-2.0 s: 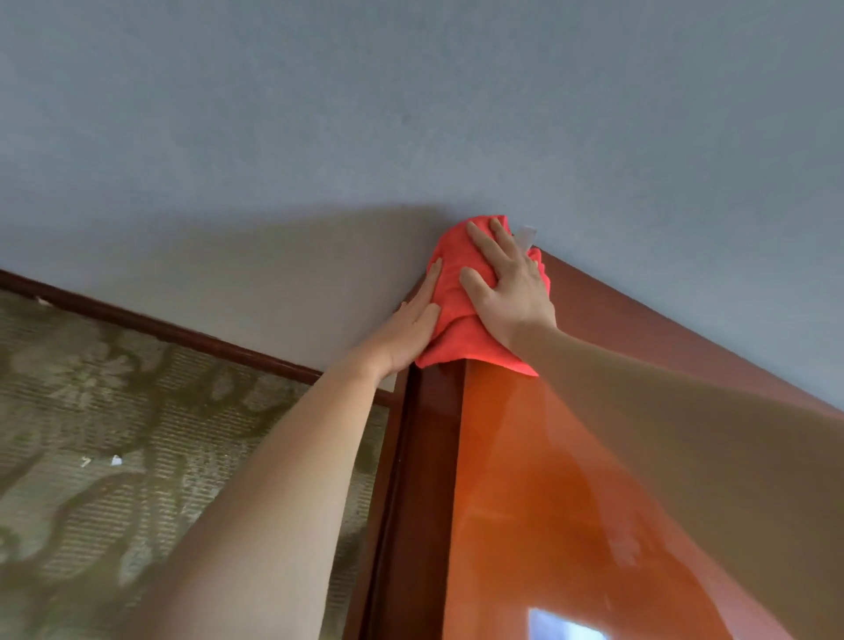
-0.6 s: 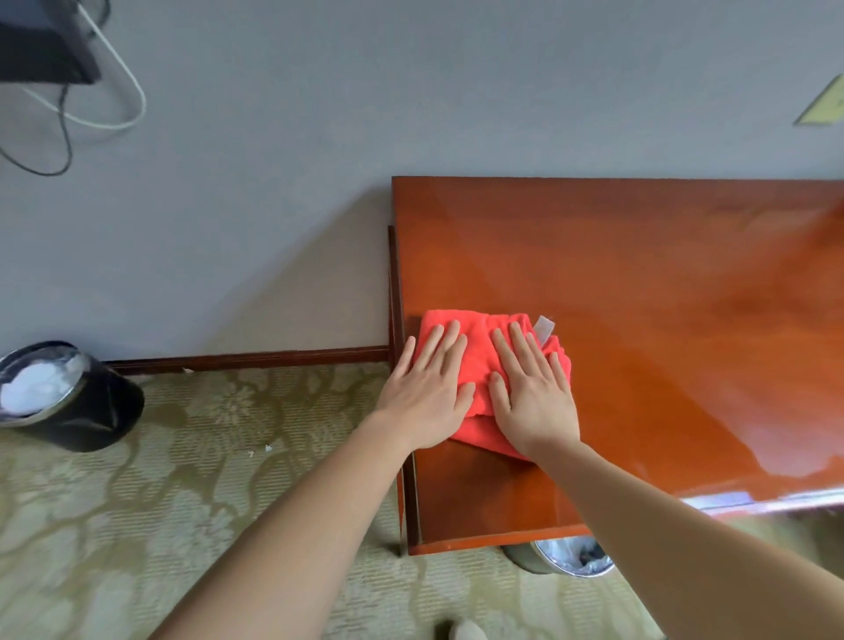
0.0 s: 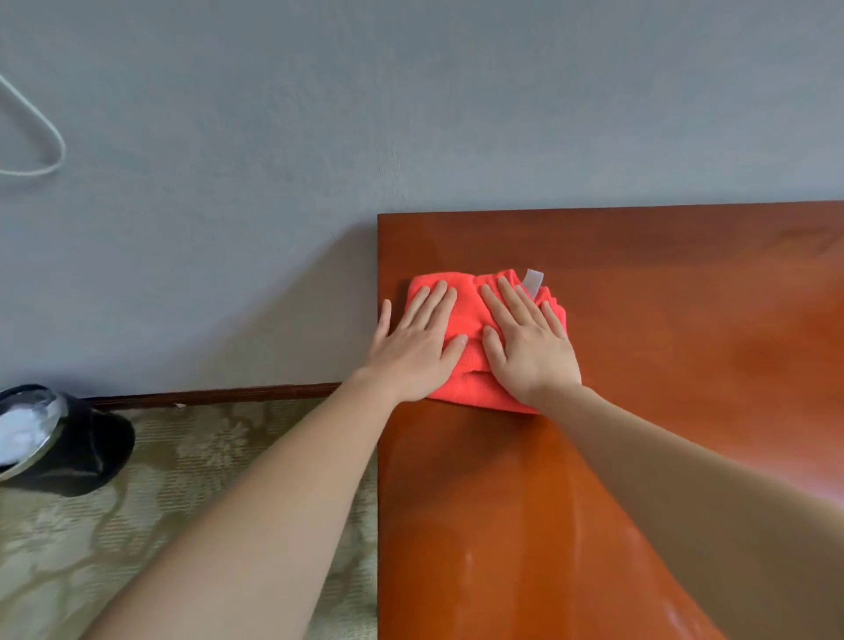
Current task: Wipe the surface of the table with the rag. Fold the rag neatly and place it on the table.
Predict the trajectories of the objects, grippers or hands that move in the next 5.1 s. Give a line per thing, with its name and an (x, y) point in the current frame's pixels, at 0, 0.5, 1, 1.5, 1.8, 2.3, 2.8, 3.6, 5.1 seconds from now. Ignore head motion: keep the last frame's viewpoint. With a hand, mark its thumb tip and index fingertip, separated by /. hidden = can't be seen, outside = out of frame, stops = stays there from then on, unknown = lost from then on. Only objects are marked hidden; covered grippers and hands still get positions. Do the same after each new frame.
red rag: (483, 340) (465, 238) (519, 346) (684, 603) outside (818, 490) outside outside outside
left hand: (461, 329)/(450, 284) (447, 232)/(434, 200) (502, 353)/(498, 307) (667, 624)/(657, 538) outside/(778, 574) (829, 502)/(794, 431) outside outside outside
right hand: (488, 324)/(486, 283) (471, 226)/(465, 197) (526, 338)/(517, 299) (708, 613)/(670, 521) outside/(790, 560) outside/(801, 418) outside outside outside

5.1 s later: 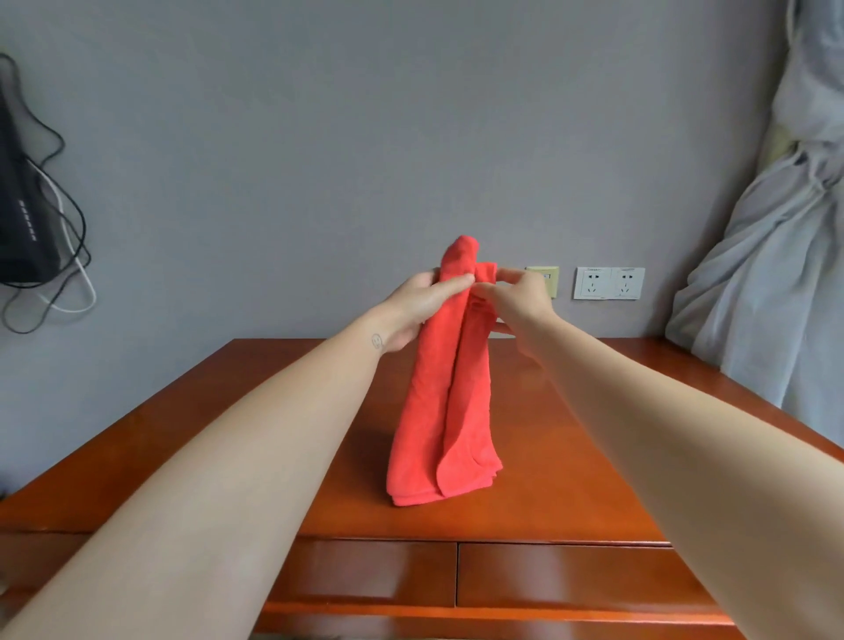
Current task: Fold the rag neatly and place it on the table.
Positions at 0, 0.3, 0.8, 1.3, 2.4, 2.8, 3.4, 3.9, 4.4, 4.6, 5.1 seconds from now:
red rag: (448, 383) (449, 366) (444, 407) (465, 437) (457, 432) (451, 430) (452, 486) (448, 487) (444, 476) (444, 466) (444, 448)
left hand: (469, 278)/(475, 281) (414, 279)/(420, 272) (424, 311)/(425, 312) (457, 373)/(448, 358) (420, 416)/(442, 381) (474, 459)/(440, 406) (424, 527)/(423, 481) (348, 436)/(350, 412) (365, 357)/(370, 353) (373, 353)/(378, 350) (382, 379)/(389, 374)
right hand: (470, 289)/(471, 278) (531, 295)/(527, 301) (527, 354)/(522, 362) (533, 388)/(535, 392) (516, 438)/(531, 415) (513, 436)/(501, 422) (561, 538)/(530, 482) (511, 453)/(500, 437) (509, 361)/(501, 356) (512, 352)/(506, 350) (481, 377)/(485, 374)

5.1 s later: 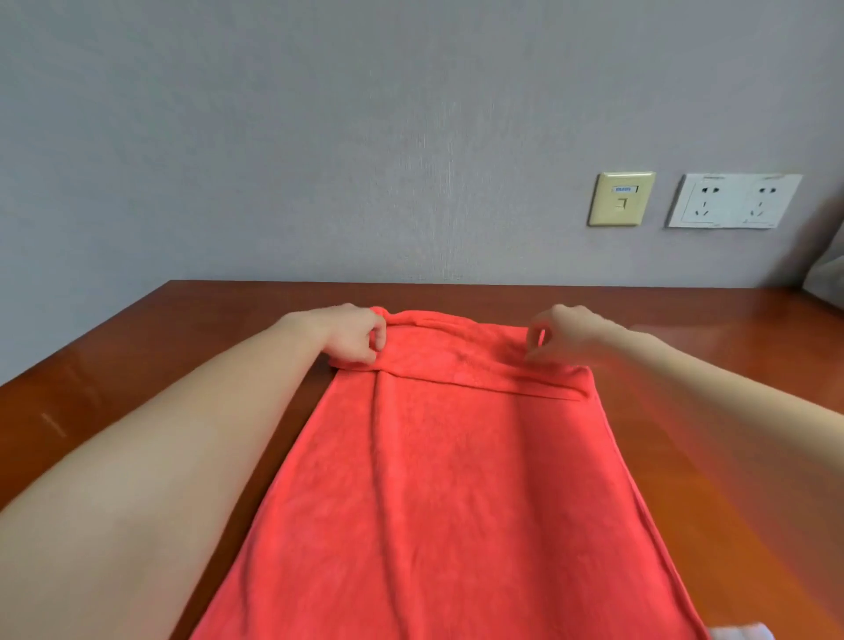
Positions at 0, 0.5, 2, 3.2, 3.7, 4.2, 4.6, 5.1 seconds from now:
red rag: (462, 475) (463, 468) (467, 532) outside outside outside (482, 587) (475, 528)
left hand: (365, 358)/(376, 350) (370, 328)/(373, 331) (378, 591)/(349, 492) outside outside outside (210, 514)/(241, 525) (271, 489)/(266, 506)
right hand: (524, 359)/(532, 355) (541, 354)/(546, 348) (531, 604)/(535, 511) outside outside outside (767, 553)/(753, 545) (694, 522)/(694, 524)

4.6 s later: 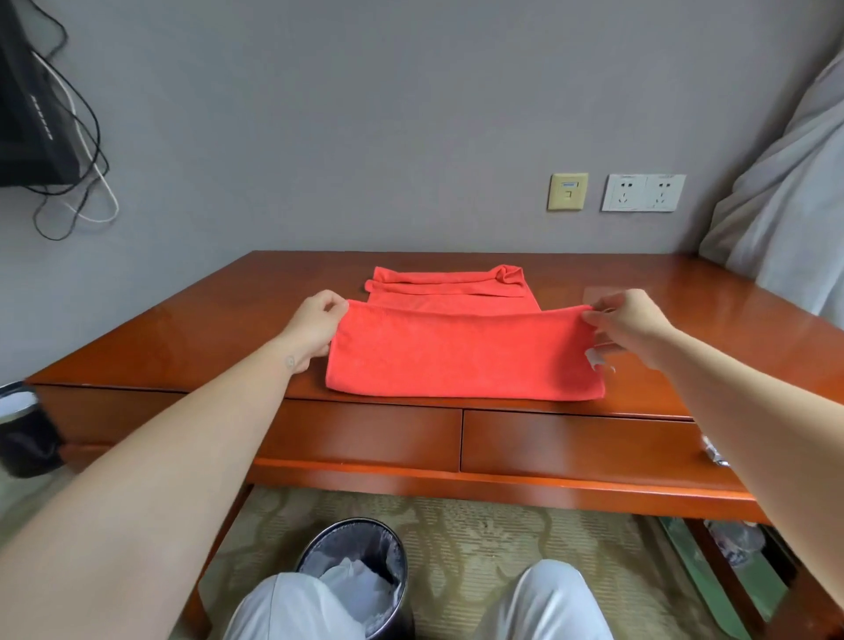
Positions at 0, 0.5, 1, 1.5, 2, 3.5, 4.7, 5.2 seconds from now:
red rag: (462, 337) (461, 336) (454, 334) (452, 334) (454, 336) (459, 353) (452, 339) (453, 340)
left hand: (343, 299)/(353, 310) (358, 314)/(354, 327) (434, 350)/(429, 338) (415, 377)/(408, 333) (336, 387)/(354, 373) (311, 342)/(322, 357) (365, 313)/(370, 312) (378, 268)/(374, 274)
right hand: (588, 318)/(585, 320) (571, 331)/(573, 335) (497, 336)/(503, 331) (508, 369)/(511, 339) (585, 395)/(571, 383) (612, 353)/(604, 359) (533, 322)/(523, 318) (518, 279)/(516, 280)

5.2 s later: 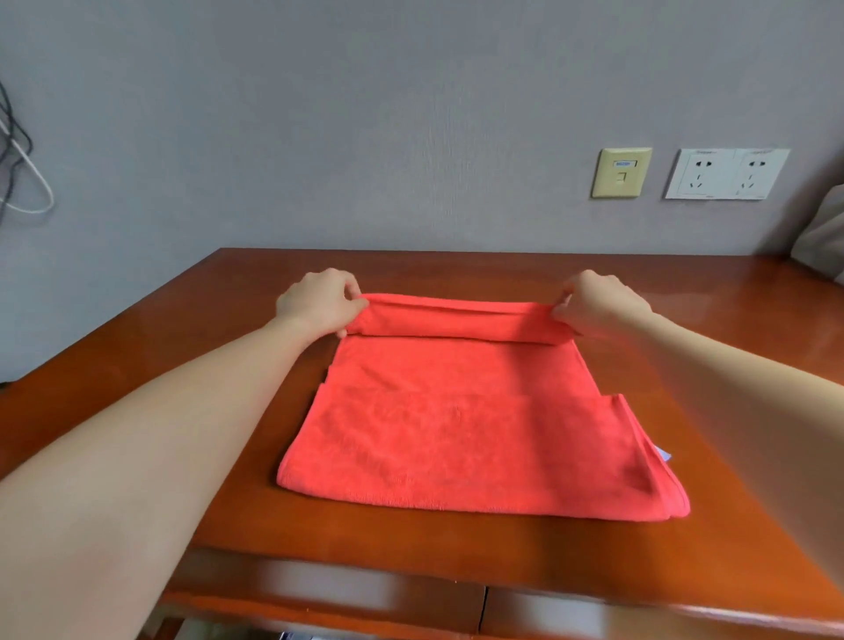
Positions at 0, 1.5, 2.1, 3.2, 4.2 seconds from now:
red rag: (468, 402) (468, 381) (467, 398) (467, 390) (464, 389)
left hand: (364, 297)/(358, 306) (384, 344)/(379, 328) (328, 424)/(308, 438) (330, 356)/(325, 333) (433, 452)/(407, 383)
right hand: (562, 315)/(558, 315) (551, 346)/(540, 342) (601, 428)/(631, 433) (634, 393)/(592, 396) (499, 445)/(502, 385)

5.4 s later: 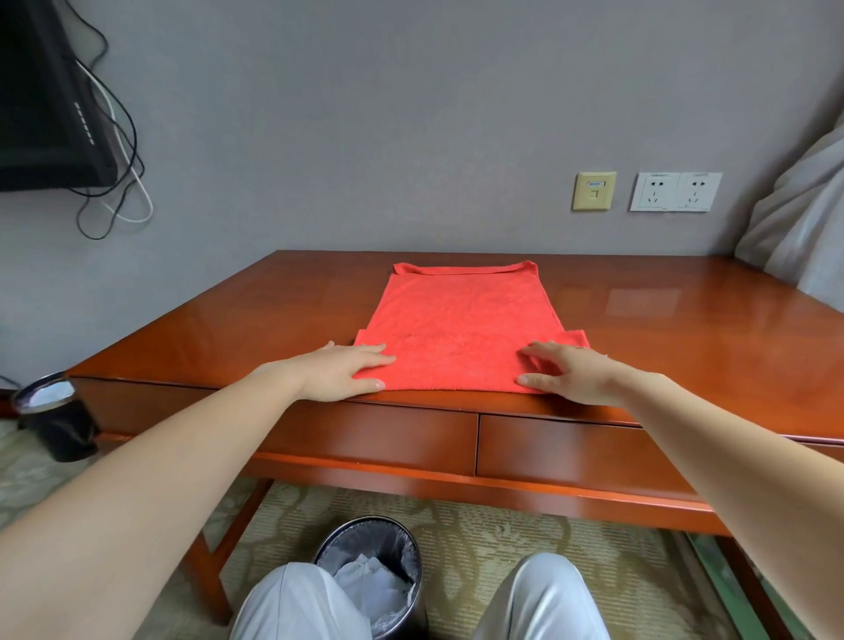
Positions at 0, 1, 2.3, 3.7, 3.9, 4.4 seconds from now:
red rag: (468, 330) (478, 358) (472, 328) (468, 325) (469, 325) (470, 354)
left hand: (384, 382)/(396, 354) (363, 397)/(376, 386) (382, 298)/(371, 321) (379, 367)/(395, 343) (360, 357)/(382, 348) (346, 369)/(354, 371)
right hand: (513, 377)/(521, 345) (607, 415)/(586, 416) (570, 318)/(553, 322) (552, 377)/(537, 345) (582, 368)/(555, 355) (595, 388)/(576, 393)

